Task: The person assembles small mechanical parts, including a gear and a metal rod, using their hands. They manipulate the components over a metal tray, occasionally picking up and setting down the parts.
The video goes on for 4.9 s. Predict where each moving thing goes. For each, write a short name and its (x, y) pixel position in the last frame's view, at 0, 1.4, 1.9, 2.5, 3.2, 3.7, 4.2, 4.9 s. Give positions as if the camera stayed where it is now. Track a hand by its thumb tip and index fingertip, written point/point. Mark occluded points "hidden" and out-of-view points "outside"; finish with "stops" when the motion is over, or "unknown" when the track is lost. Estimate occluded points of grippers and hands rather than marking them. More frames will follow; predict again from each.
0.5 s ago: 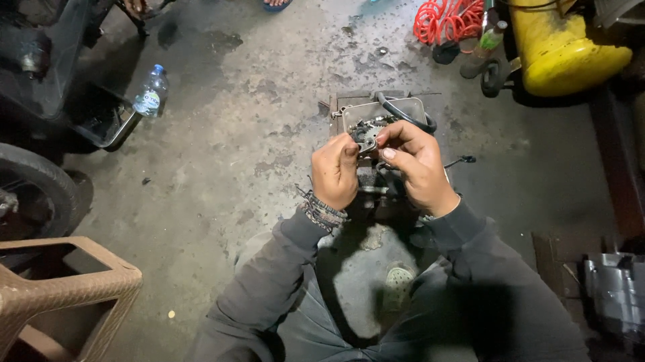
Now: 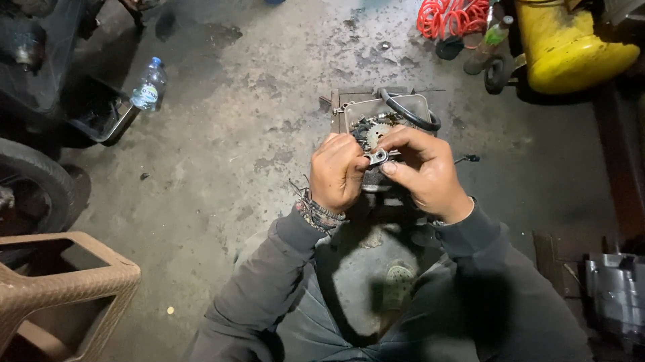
small metal rocker arm: (376, 158) (381, 152) (383, 143) stops
left hand: (366, 161)/(358, 169) (364, 146)/(365, 159) (377, 148)/(382, 142) (373, 152)/(375, 157) (370, 152)/(372, 160) (372, 153)/(371, 159) (371, 151)/(368, 155) (376, 150)/(374, 155)
right hand: (382, 168)/(381, 152) (381, 159)/(386, 146) (386, 148)/(393, 138) (386, 155)/(388, 148) (382, 156)/(385, 148) (382, 154)/(382, 146) (381, 150)/(380, 145) (384, 149)/(386, 141)

